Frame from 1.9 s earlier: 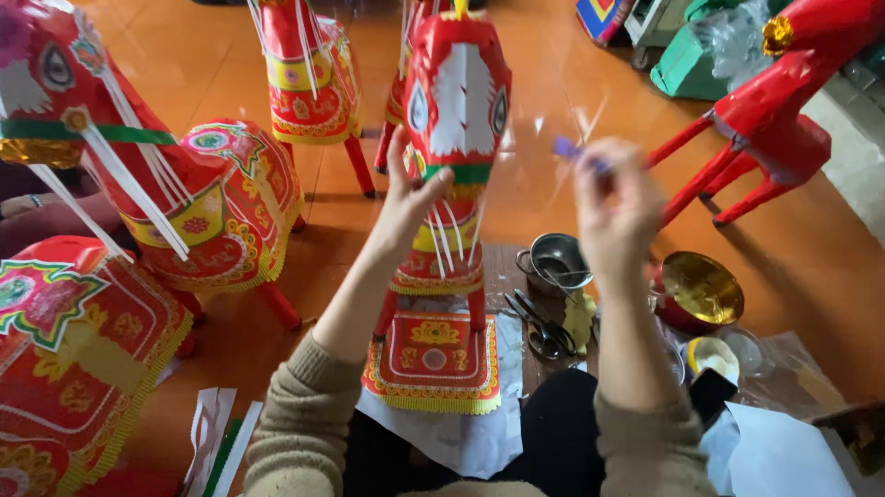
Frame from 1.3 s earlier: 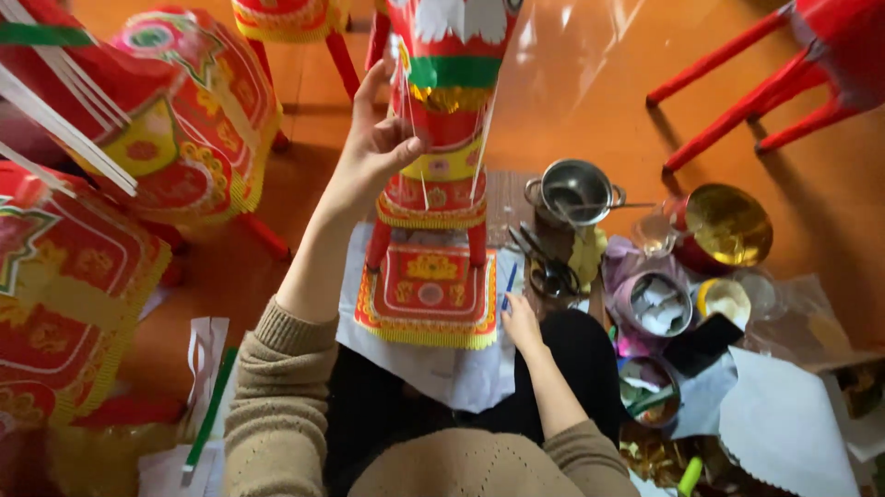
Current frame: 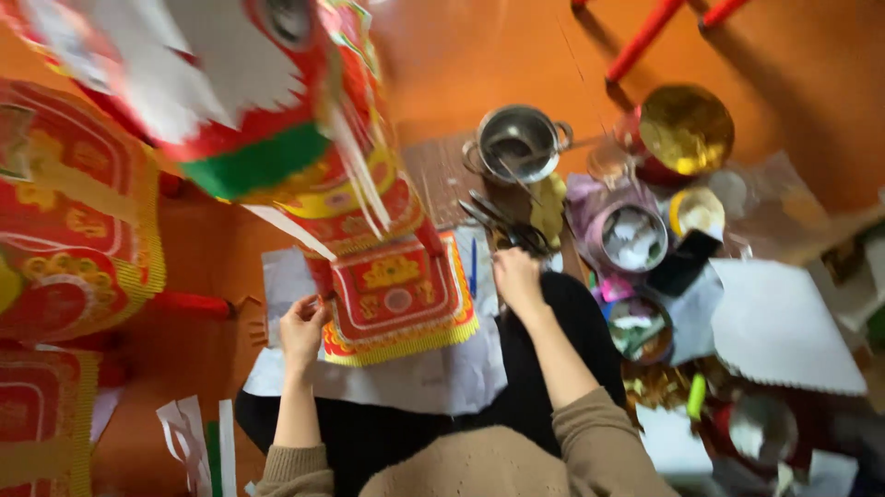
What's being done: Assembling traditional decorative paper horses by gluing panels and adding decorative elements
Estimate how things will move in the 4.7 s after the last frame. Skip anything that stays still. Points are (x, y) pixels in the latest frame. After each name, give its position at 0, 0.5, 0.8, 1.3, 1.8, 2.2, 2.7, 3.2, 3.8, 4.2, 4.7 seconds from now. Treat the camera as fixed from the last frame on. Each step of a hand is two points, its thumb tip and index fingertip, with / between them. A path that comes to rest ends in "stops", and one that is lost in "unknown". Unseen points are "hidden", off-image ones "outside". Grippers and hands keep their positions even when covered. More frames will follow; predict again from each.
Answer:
pink paper flower: (614, 287) (614, 287) (611, 289) (596, 288) (467, 331) (443, 323) (403, 327) (393, 315) (363, 326) (367, 312) (358, 314)
pink paper flower: hidden hidden hidden hidden hidden (454, 323) (481, 301) (556, 259) stops
thin glue brush stick: (517, 179) (517, 179) (517, 179) (517, 179) (517, 179) (517, 179) (517, 179) (517, 179) (502, 191) (439, 322) (417, 338)
left hand: (326, 309)/(318, 295) (358, 324)/(354, 312) (373, 320)/(375, 323) (407, 331)/(405, 322) (465, 348)/(459, 339) (456, 351)/(442, 329) (394, 317)/(399, 317) (368, 309)/(390, 300) (364, 327)/(359, 310) (352, 310)/(355, 302) (341, 311)/(350, 302)
right hand: (498, 264)/(495, 258) (634, 312)/(636, 313) (604, 302)/(613, 289) (587, 292)/(595, 293) (455, 340)/(467, 334) (449, 325)/(459, 329) (488, 307)/(500, 311) (576, 242)/(582, 226) (522, 233)/(517, 219) (486, 363)/(471, 346) (469, 379)/(450, 367)

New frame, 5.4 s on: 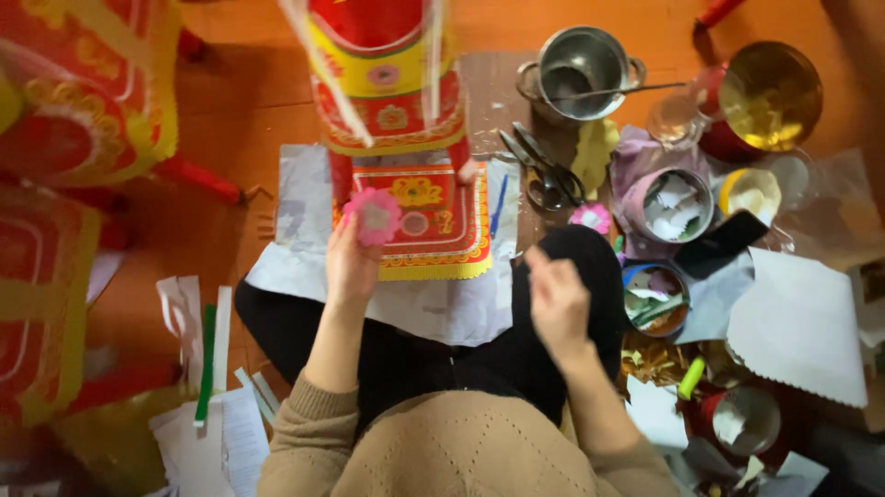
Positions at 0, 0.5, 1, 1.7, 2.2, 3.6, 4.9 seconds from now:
pink paper flower: (372, 217) (382, 231) (401, 233) (438, 241) (423, 229) (413, 242) (434, 217)
small purple paper flower: hidden hidden (615, 261) (575, 220) (459, 259) (414, 251) hidden
thin glue brush stick: (498, 218) (582, 107) stops
left hand: (354, 209)/(364, 196) (369, 224)/(376, 209) (387, 224)/(394, 214) (426, 229)/(435, 219) (400, 221)/(412, 210) (398, 231)/(413, 226) (422, 226)/(412, 205)
right hand: (539, 269)/(531, 252) (646, 167)/(645, 160) (618, 248)/(614, 243) (580, 224)/(586, 216) (454, 263)/(465, 254) (404, 246)/(417, 206) (438, 218)/(441, 222)

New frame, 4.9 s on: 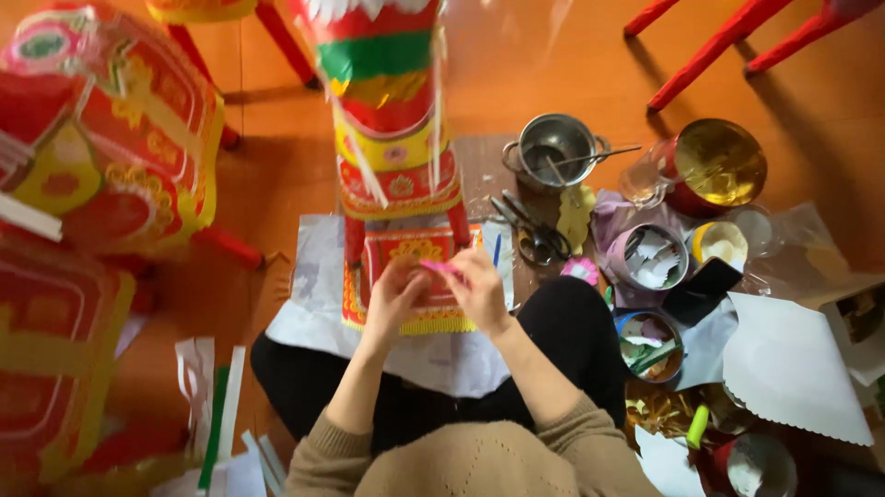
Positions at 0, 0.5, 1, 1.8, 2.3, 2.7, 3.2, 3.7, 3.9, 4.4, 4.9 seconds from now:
pink paper flower: (438, 268) (412, 274) (399, 285) (401, 245) (400, 243) (404, 244) (427, 228) (437, 216) (431, 214) (432, 220) (425, 122)
thin glue brush stick: (557, 174) (557, 174) (546, 174) (446, 279) (440, 285) (456, 274) (557, 164) (555, 173) stops
left hand: (427, 276)/(418, 259) (413, 264)/(407, 246) (398, 280)/(402, 270) (378, 260)/(381, 249) (374, 261)/(382, 252) (382, 260)/(389, 253) (400, 248)/(409, 238) (402, 246)/(410, 236) (384, 258)/(395, 246) (377, 280)/(400, 233) (408, 203)/(391, 183)
right hand: (442, 268)/(444, 271) (506, 217)/(513, 215) (575, 204)/(562, 193) (487, 316)/(472, 304) (480, 321)/(466, 306) (496, 310)/(484, 297) (565, 199)/(569, 179) (479, 256)/(410, 266) (476, 249)/(430, 256) (425, 272)/(419, 274) (428, 227)/(421, 182)

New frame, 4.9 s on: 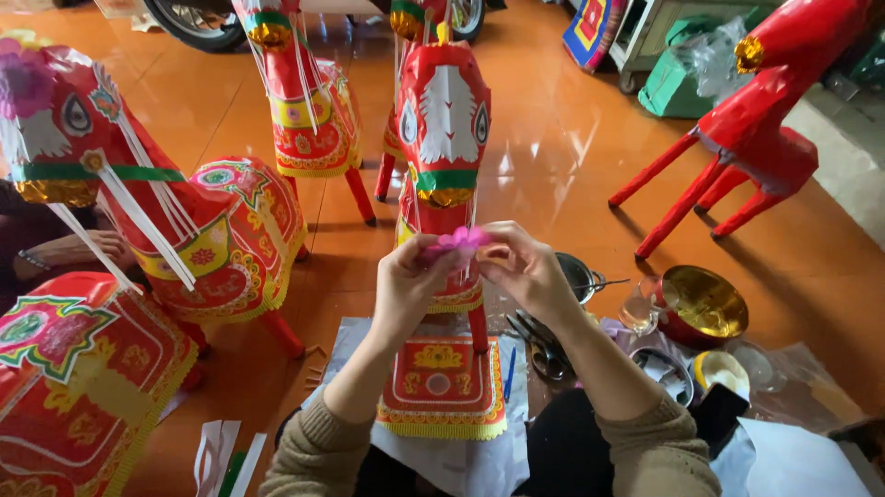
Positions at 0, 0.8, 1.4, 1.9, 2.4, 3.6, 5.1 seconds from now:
decorated red paper horse with white face: (442, 200) (442, 200) (442, 200) (442, 200) (442, 200) (436, 226) (522, 130)
pink paper flower: (462, 242) (439, 79) (438, 78) (436, 79) (436, 80) (445, 106) hidden
small purple paper flower: hidden (439, 84) (440, 91) (439, 93) (438, 89) (445, 108) hidden
left hand: (463, 256)/(453, 245) (429, 73)/(400, 29) (440, 67)/(394, 32) (435, 70)/(392, 34) (429, 78)/(396, 40) (400, 337)/(387, 324) unknown
right hand: (474, 268)/(472, 244) (455, 66)/(462, 74) (452, 63)/(456, 71) (459, 66)/(470, 54) (477, 96)/(449, 76) (466, 329)/(463, 310) (541, 202)/(557, 192)

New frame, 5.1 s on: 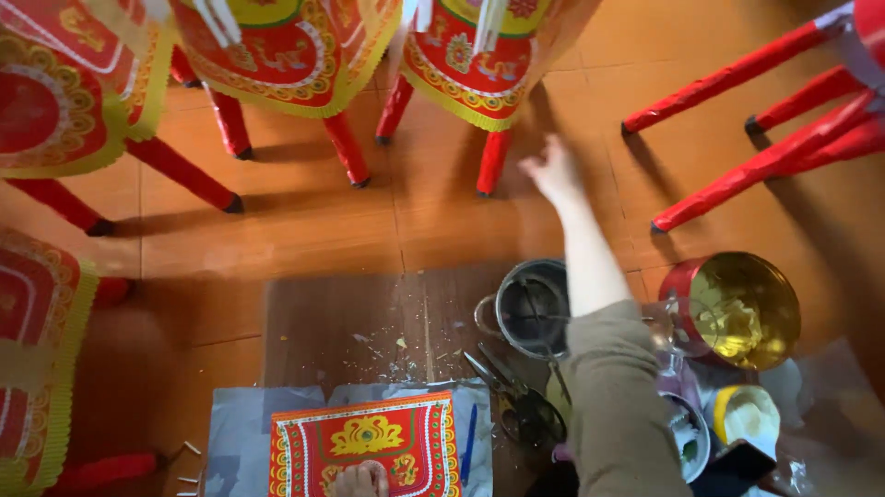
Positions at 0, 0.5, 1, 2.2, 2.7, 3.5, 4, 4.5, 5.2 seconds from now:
plain red paper horse: (837, 83) (881, 79) (867, 84) outside (281, 420) (256, 406) (229, 434) (209, 468) (201, 487)
thin glue brush stick: (557, 376) (557, 376) (557, 376) (557, 376) (557, 376) (528, 373) outside outside outside
right hand: (521, 162)/(548, 137) (743, 142)/(812, 147) (719, 89)/(734, 93) outside outside (550, 407)/(544, 391) outside outside outside

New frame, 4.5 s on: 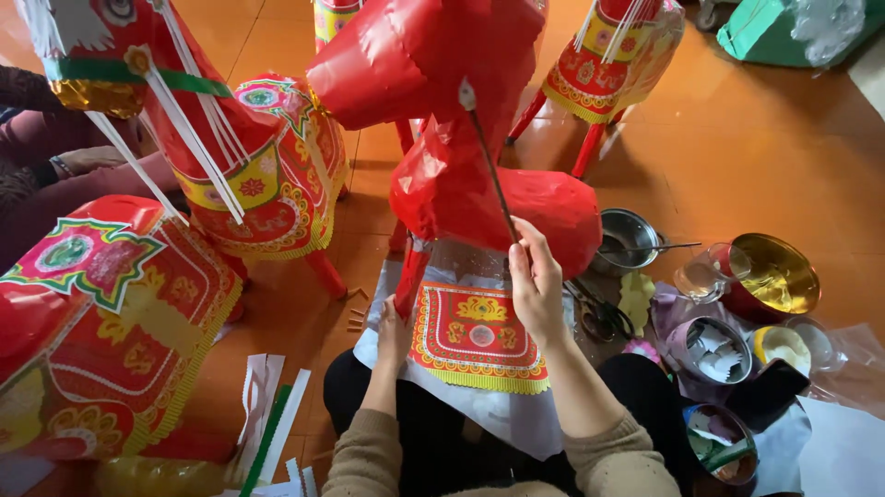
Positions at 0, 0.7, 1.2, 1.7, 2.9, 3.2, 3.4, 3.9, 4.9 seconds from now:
plain red paper horse: (484, 193) (484, 195) (483, 195) (476, 188) (474, 187) (469, 188) (474, 189) (467, 188) (423, 192)
thin glue brush stick: (491, 166) (497, 190) (497, 270) (599, 279) (591, 279) (573, 275) (474, 262) (624, 272) (621, 252)
right hand: (515, 248)/(511, 222) (511, 252)/(511, 234) (509, 310)/(506, 301) (582, 316)/(576, 314) (577, 311)/(567, 313) (554, 308)/(545, 308) (477, 301)/(474, 296) (593, 288)/(593, 283) (640, 253)/(640, 256)

